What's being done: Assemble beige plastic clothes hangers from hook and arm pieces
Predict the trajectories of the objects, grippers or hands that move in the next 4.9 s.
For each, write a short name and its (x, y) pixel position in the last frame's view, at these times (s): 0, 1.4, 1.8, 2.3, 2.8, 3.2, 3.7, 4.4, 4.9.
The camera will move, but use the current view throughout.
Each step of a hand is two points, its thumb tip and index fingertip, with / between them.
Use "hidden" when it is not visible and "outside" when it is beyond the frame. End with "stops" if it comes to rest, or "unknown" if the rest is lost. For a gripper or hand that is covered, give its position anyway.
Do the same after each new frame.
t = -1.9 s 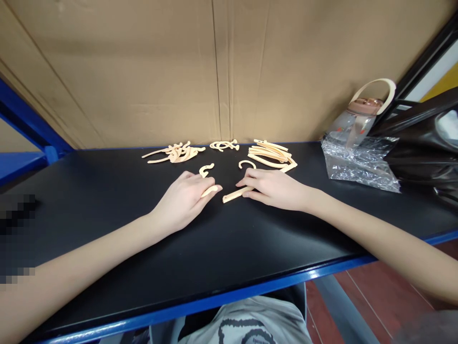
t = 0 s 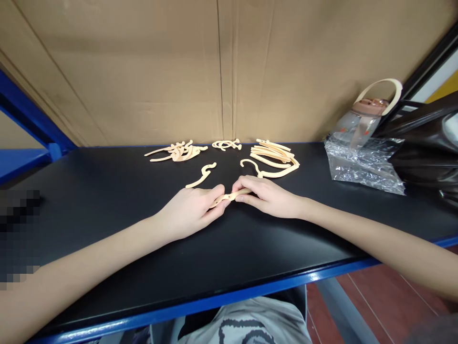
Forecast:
beige notched hanger arm piece: (216, 202) (215, 202) (217, 205) (221, 209) (220, 210) (220, 208) (221, 209) (216, 214) (212, 218)
left hand: (226, 201)/(212, 209) (228, 205)/(214, 208) (226, 206)/(216, 207) (231, 209)/(217, 207) (232, 212)/(216, 210) (231, 213)/(216, 210) (231, 211)/(218, 212) (227, 207)/(223, 217) (231, 205)/(210, 223)
right hand: (236, 198)/(237, 199) (232, 204)/(238, 203) (232, 206)/(237, 205) (232, 211)/(240, 207) (233, 212)/(239, 210) (232, 210)/(238, 208) (232, 211)/(237, 209) (232, 212)/(242, 210) (233, 217)/(241, 213)

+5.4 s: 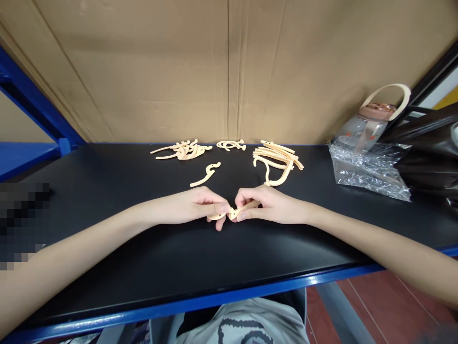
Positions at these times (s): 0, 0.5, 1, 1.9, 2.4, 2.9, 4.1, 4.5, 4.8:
beige notched hanger arm piece: (214, 217) (209, 219) (206, 222) (203, 225) (199, 224) stops
left hand: (233, 209)/(218, 230) (230, 214)/(222, 233) (229, 217)/(224, 236) (227, 221)/(226, 242) (225, 222)/(232, 234) (223, 219)/(226, 231) (229, 215)/(213, 235) stops
right hand: (235, 220)/(245, 215) (233, 223)/(241, 216) (232, 223)/(240, 217) (228, 228)/(234, 223) (232, 220)/(240, 216) (231, 229)/(238, 222) (230, 229)/(237, 222) (231, 228)/(238, 222) (232, 226)/(239, 220)

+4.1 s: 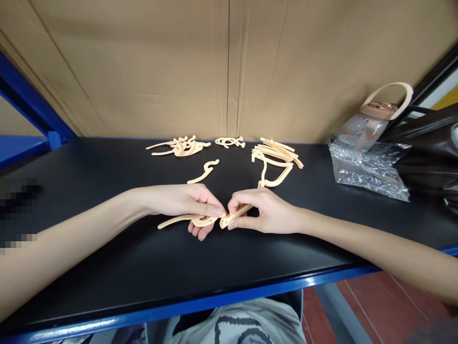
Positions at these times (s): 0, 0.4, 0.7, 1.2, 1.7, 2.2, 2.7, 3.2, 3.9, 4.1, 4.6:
beige hanger body with hook: (262, 183) (263, 183) (267, 182) (268, 182) (267, 181) (268, 181) (266, 182) (266, 180) (274, 180) (273, 182) (268, 183)
beige notched hanger arm piece: (193, 220) (193, 221) (192, 220) (191, 220) (193, 216) (193, 216) (193, 221) (192, 226) (209, 214) (207, 214) (199, 218)
left hand: (227, 214)/(210, 235) (226, 216)/(211, 236) (227, 215)/(213, 235) (225, 218)/(217, 236) (224, 212)/(214, 233) (223, 212)/(217, 231) (226, 220)/(220, 236) (225, 226)/(225, 238) (232, 201)/(220, 216) (234, 202)/(218, 218) (228, 215)/(214, 232)
right hand: (228, 229)/(235, 222) (229, 228)/(236, 221) (230, 225)/(237, 219) (231, 224)/(238, 218) (231, 224)/(238, 217) (230, 224)/(238, 217) (229, 230)/(236, 222) (227, 232)/(236, 223) (231, 210)/(237, 207) (231, 209)/(240, 208) (230, 221)/(238, 216)

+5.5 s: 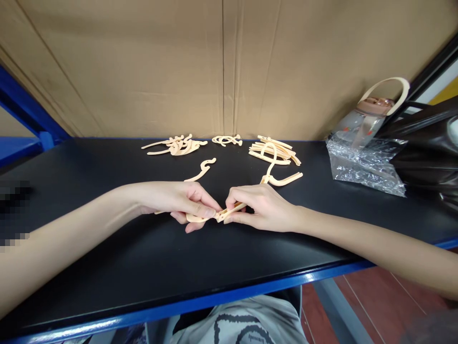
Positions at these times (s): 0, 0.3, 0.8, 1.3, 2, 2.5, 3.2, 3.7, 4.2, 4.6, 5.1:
beige notched hanger arm piece: (190, 218) (190, 220) (196, 221) (197, 221) (200, 215) (202, 210) (209, 210) (209, 212) (205, 216) (204, 216) (211, 216)
left hand: (219, 220)/(224, 231) (221, 224)/(216, 238) (227, 223)/(219, 236) (225, 219)/(220, 235) (227, 221)/(205, 225) (224, 214)/(208, 219) (221, 207)/(211, 215) (222, 210)/(209, 220) (225, 211)/(214, 224) (226, 206)/(223, 219) (225, 209)/(222, 220)
right hand: (225, 220)/(233, 215) (223, 225)/(233, 219) (222, 229)/(231, 221) (225, 224)/(235, 219) (226, 215)/(235, 213) (225, 209)/(233, 208) (227, 207)/(235, 208) (228, 209)/(235, 209) (229, 211)/(236, 209) stops

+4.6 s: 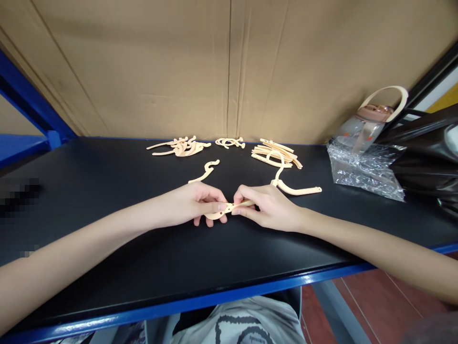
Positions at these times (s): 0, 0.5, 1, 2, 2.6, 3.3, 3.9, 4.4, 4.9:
beige notched hanger arm piece: (210, 216) (216, 216) (213, 213) (200, 217) (200, 220) (212, 221) (211, 204) (206, 197) (214, 196)
left hand: (231, 206)/(228, 219) (230, 209)/(227, 220) (226, 205)/(226, 218) (225, 212)/(227, 223) (230, 214)/(226, 225) (235, 211)/(229, 223) (236, 207)/(227, 204) (225, 196)/(221, 196) (228, 200)/(217, 204)
right hand: (234, 211)/(240, 209) (233, 213)/(239, 214) (232, 211)/(239, 210) (235, 215)/(242, 212) (235, 215)/(241, 211) (236, 216)/(244, 213) (235, 203)/(242, 203) (238, 199)/(240, 195) (237, 198)/(244, 199)

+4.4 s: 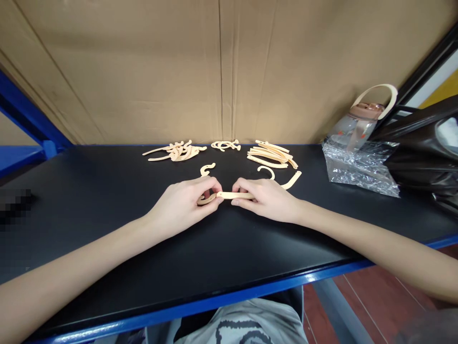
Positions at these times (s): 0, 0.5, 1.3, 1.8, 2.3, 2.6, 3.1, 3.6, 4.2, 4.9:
beige notched hanger arm piece: (202, 202) (209, 200) (217, 203) (219, 205) (192, 200) (191, 201) (204, 201) (209, 201) hidden hidden
left hand: (221, 199)/(217, 199) (224, 204)/(213, 207) (225, 206)/(214, 210) (223, 205)/(214, 210) (218, 199)/(213, 202) (216, 198)/(209, 205) (229, 202)/(223, 202) (221, 198)/(219, 200) (222, 198)/(211, 207) (222, 198)/(210, 208)
right hand: (233, 202)/(236, 198) (233, 201)/(240, 202) (231, 204)/(241, 206) (232, 205)/(242, 207) (232, 203)/(242, 203) (231, 204)/(241, 203) (234, 200)/(251, 199) (231, 200)/(247, 202) (230, 203)/(242, 201) (231, 203)/(241, 203)

